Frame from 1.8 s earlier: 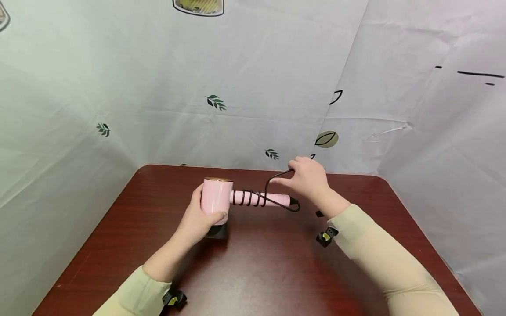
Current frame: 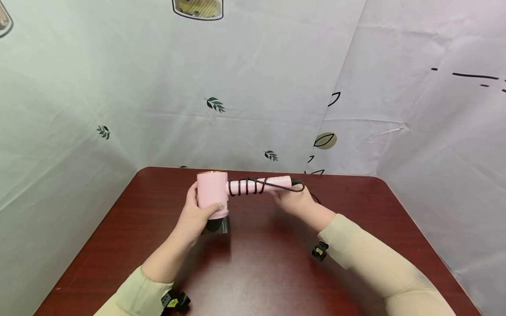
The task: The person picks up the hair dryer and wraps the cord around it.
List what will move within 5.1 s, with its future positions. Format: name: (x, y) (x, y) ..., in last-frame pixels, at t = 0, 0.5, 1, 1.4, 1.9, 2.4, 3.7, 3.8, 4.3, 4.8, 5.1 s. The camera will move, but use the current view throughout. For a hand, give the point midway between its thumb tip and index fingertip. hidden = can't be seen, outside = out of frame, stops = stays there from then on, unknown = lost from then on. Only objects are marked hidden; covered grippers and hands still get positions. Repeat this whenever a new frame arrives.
pink hair dryer with black cord: (232, 188) (231, 187) (227, 187) (225, 188) (225, 188) (229, 193) (242, 206) (242, 206) (239, 198) (234, 191) (228, 187)
left hand: (205, 192) (204, 191) (200, 192) (200, 194) (199, 195) (204, 196) (217, 205) (216, 205) (211, 199) (207, 193) (201, 191)
right hand: (268, 194) (268, 200) (267, 201) (266, 195) (267, 184) (271, 193) (281, 180) (281, 180) (276, 186) (275, 199) (267, 199)

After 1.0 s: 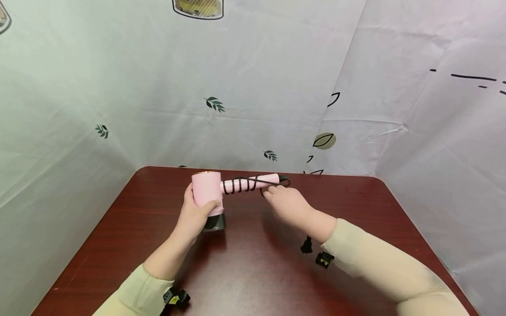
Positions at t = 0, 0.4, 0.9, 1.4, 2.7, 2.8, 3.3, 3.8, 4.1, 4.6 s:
pink hair dryer with black cord: (226, 187) (225, 188) (224, 188) (229, 193) (242, 206) (242, 206) (239, 198) (233, 191) (227, 187) (224, 188)
left hand: (200, 192) (199, 194) (198, 195) (203, 196) (216, 205) (216, 205) (211, 198) (206, 193) (201, 191) (197, 193)
right hand: (267, 201) (265, 195) (267, 184) (270, 193) (281, 180) (280, 180) (276, 186) (274, 199) (267, 199) (269, 200)

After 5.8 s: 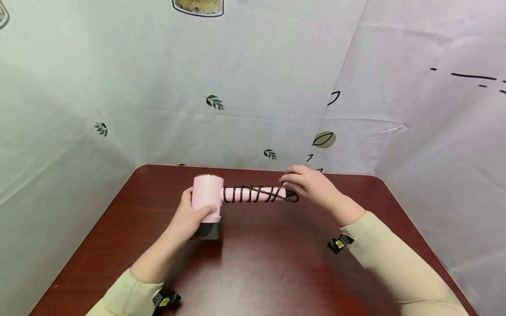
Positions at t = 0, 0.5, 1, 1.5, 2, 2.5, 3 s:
pink hair dryer with black cord: (228, 195) (227, 194) (229, 192) (230, 192) (236, 201) (240, 205) hidden
left hand: (199, 198) (198, 197) (200, 196) (202, 196) (211, 201) (217, 204) unknown
right hand: (280, 186) (282, 187) (283, 187) (287, 194) (284, 205) (282, 210) unknown

